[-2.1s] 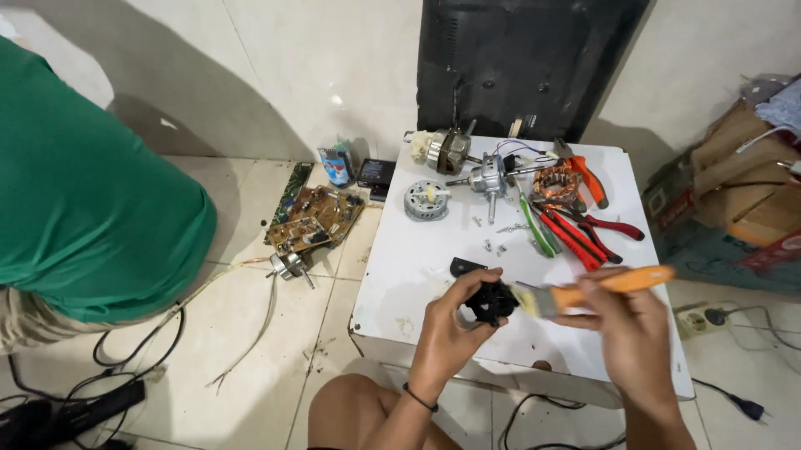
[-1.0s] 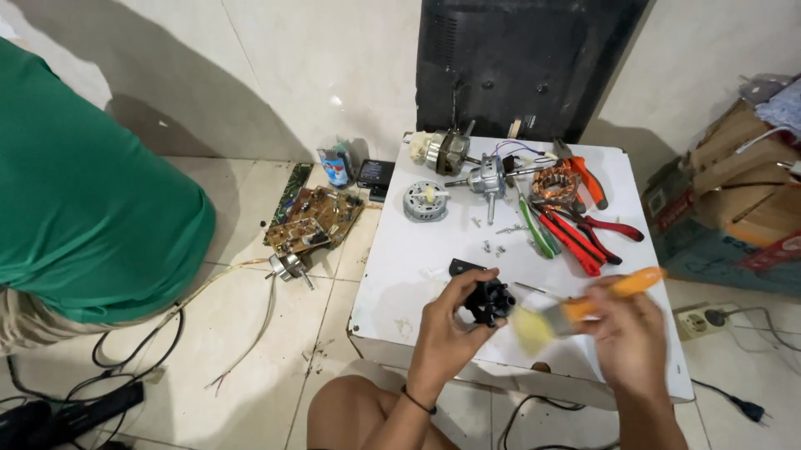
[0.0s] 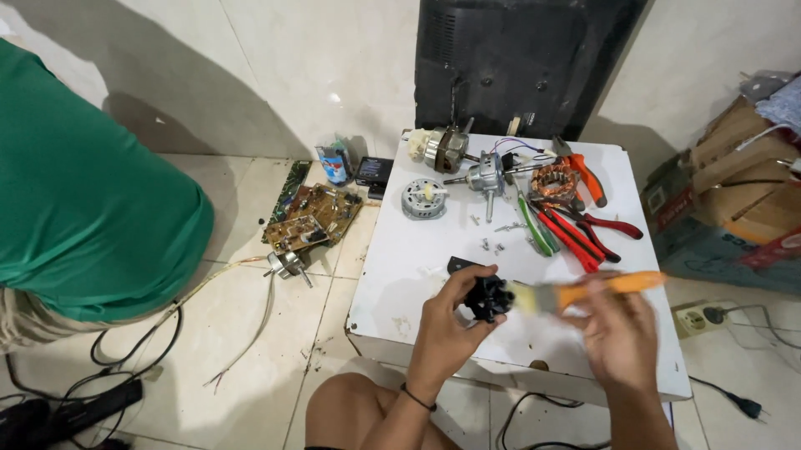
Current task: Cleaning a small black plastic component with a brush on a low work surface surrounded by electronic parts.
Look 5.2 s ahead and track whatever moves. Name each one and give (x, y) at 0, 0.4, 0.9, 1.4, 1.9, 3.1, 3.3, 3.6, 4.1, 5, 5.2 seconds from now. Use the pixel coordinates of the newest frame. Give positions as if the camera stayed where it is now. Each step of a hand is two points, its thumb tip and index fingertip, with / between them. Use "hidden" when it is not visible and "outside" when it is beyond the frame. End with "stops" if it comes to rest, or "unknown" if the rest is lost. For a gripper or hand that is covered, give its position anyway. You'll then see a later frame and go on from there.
black plastic gear housing: (488, 297) (486, 296) (488, 298) (488, 301) (485, 305) (402, 252) (401, 250) (401, 252) (407, 252) stops
orange-handled paintbrush: (586, 291) (601, 297) (605, 295) (598, 307) (588, 293) (572, 298) (531, 286) (531, 290) (563, 318) stops
left hand: (501, 325)/(492, 273) (500, 322)/(489, 269) (501, 325)/(489, 273) (501, 328)/(492, 276) (503, 326)/(492, 275) (383, 256)/(403, 240) (378, 253)/(400, 239) (378, 255)/(400, 240) (384, 256)/(404, 242) (389, 260)/(406, 244) (390, 260)/(406, 244)
right hand: (600, 285)/(593, 275) (626, 292)/(617, 283) (590, 300)/(600, 286) (581, 309)/(593, 293) (587, 295)/(584, 282) (552, 277)/(579, 288) (531, 293)/(538, 285) (528, 304)/(542, 291) (439, 301)/(434, 274) (455, 311)/(445, 290) (454, 310)/(446, 294)

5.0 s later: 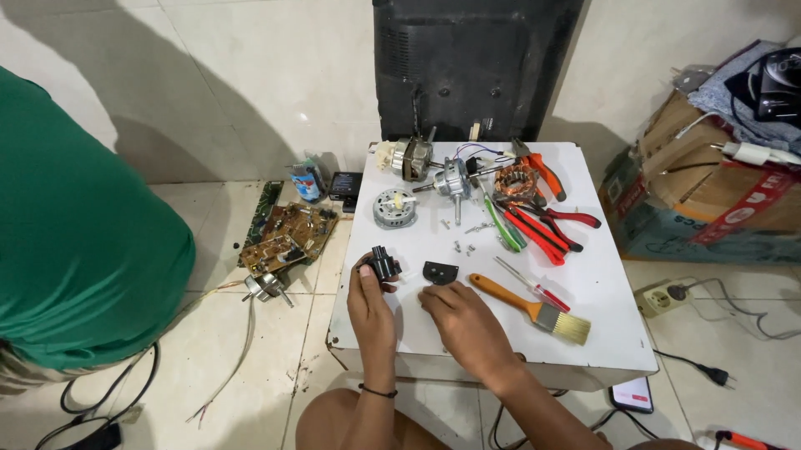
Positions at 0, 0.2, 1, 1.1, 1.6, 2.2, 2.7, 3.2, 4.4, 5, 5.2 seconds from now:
black plastic gear housing: (383, 264) (383, 264) (389, 265) (393, 266) (397, 267) (402, 275) (377, 268) (380, 264) (399, 277) (420, 282) (427, 285)
round white plastic gear: (422, 293) (422, 293) (422, 293) (422, 293) (422, 293) (422, 293) (422, 293) (422, 293) (454, 281) stops
left hand: (364, 270)/(381, 255) (365, 270)/(381, 255) (372, 270)/(385, 255) (379, 270)/(388, 255) (385, 271)/(392, 257) (379, 272)/(396, 254) (374, 265)/(379, 254) (378, 265)/(379, 248) (386, 265)/(391, 246) (407, 269)/(420, 263) (414, 273)/(424, 267)
right hand: (433, 314)/(422, 295) (432, 313)/(423, 299) (443, 308)/(431, 293) (445, 307)/(434, 288) (447, 299)/(441, 287) (449, 299)/(446, 291) (450, 295)/(448, 281) (462, 297)/(446, 287) (469, 278)/(462, 278) stops

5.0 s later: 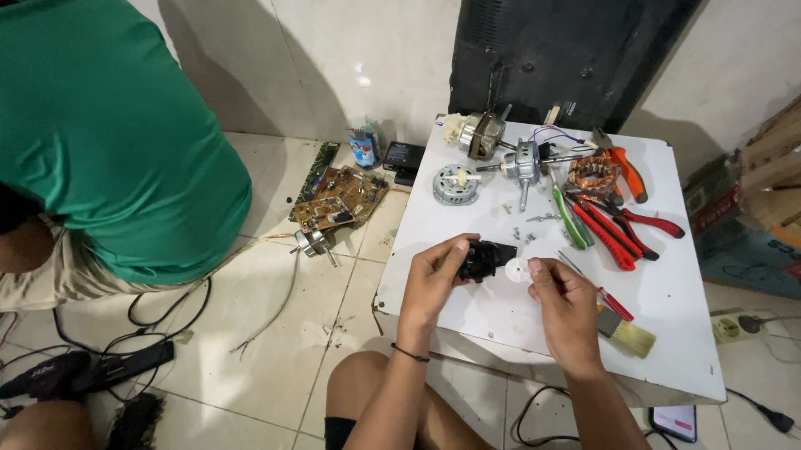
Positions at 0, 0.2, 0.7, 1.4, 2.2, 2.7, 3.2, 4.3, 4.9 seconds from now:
black plastic gear housing: (476, 260) (481, 264) (493, 272) (494, 276) (490, 264) (493, 269) (491, 267) (511, 221) (503, 268)
round white plastic gear: (517, 270) (511, 269) (503, 272) (493, 271) (486, 259) (486, 261) (486, 263) (535, 256) (509, 268)
left hand: (464, 244)/(477, 240) (472, 249)/(481, 245) (490, 270)/(489, 249) (488, 283)/(494, 253) (481, 280)/(489, 242) (481, 285)/(492, 248) (480, 282)/(489, 247) (505, 235)/(518, 200) (492, 256)/(502, 245)
right hand: (534, 266)/(522, 269) (529, 269)/(519, 268) (522, 267)/(511, 270) (510, 280)/(514, 272) (499, 298)/(492, 270) (499, 304)/(489, 269) (503, 296)/(497, 266) (540, 260)/(532, 265) (519, 277)/(517, 271)

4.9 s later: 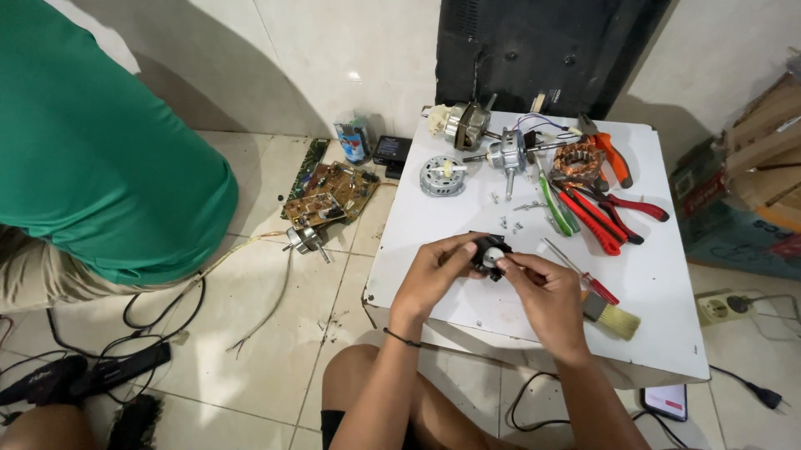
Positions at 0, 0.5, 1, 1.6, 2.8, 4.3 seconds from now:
black plastic gear housing: (488, 256) (491, 266) (447, 246) (422, 240) (450, 243) (477, 273)
small white plastic shaft: hidden hidden hidden hidden (519, 258) (495, 258)
left hand: (476, 244)/(486, 233) (492, 277)/(494, 244) (447, 244)/(455, 223) (415, 234)/(420, 215) (447, 240)/(455, 220) (470, 260)/(486, 247)
right hand: (504, 264)/(501, 258) (503, 267)/(511, 264) (516, 276)/(499, 262) (523, 266)/(492, 261) (530, 248)/(516, 244) (501, 266)/(498, 259)

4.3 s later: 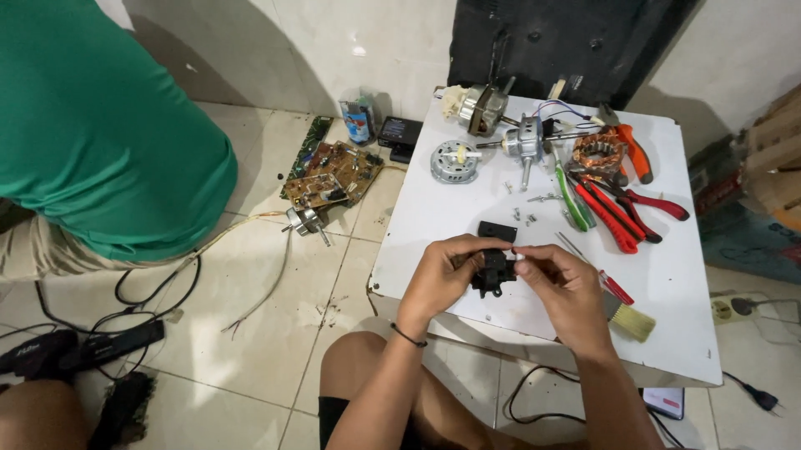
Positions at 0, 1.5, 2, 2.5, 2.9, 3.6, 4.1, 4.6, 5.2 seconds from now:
black plastic gear housing: (493, 271) (495, 265) (497, 267) (495, 264) (494, 264) (486, 253) (504, 260) (510, 266) (489, 241)
round white plastic gear: hidden hidden hidden hidden hidden hidden (501, 252) (507, 257) (485, 233)
left hand: (487, 256)/(505, 244) (490, 261)/(506, 234) (490, 264)/(505, 238) (491, 262)/(503, 239) (489, 260)/(502, 239) (476, 242)/(491, 228) (477, 243)/(498, 232) (494, 255)/(504, 238) (471, 230)/(479, 216)
right hand: (519, 265)/(516, 258) (525, 253)/(515, 278) (529, 256)/(523, 257) (522, 260)/(518, 244) (522, 261)/(514, 261) (522, 256)/(513, 252) (530, 259)/(516, 252) (532, 258)/(517, 238) (565, 262)/(546, 236)

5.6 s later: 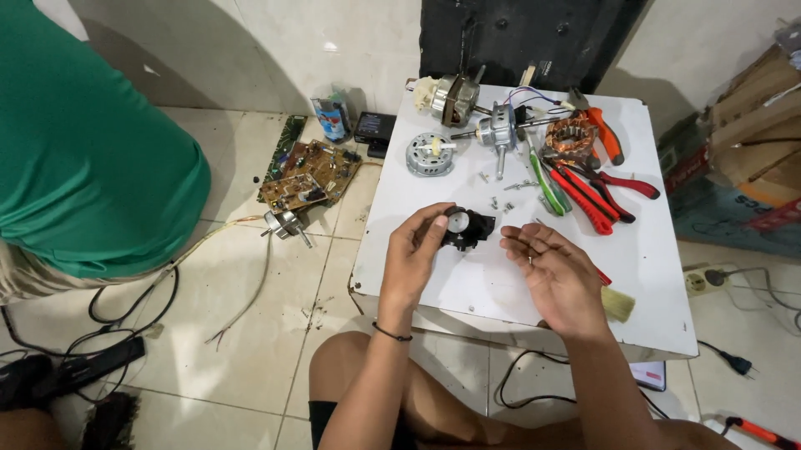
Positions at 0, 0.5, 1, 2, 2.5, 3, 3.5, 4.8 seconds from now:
left hand: (444, 218)/(452, 206) (444, 215)/(450, 203) (452, 219)/(456, 208) (463, 223)/(463, 214) (465, 225)/(463, 214) (465, 226)/(462, 215) (465, 225)/(465, 214) (445, 223)/(455, 213)
right hand: (535, 261)/(525, 227) (525, 246)/(524, 231) (511, 240)/(517, 229) (478, 229)/(477, 224) (478, 228)/(474, 227) (476, 226)/(476, 229) (482, 229)/(481, 233) (583, 267)/(587, 268)

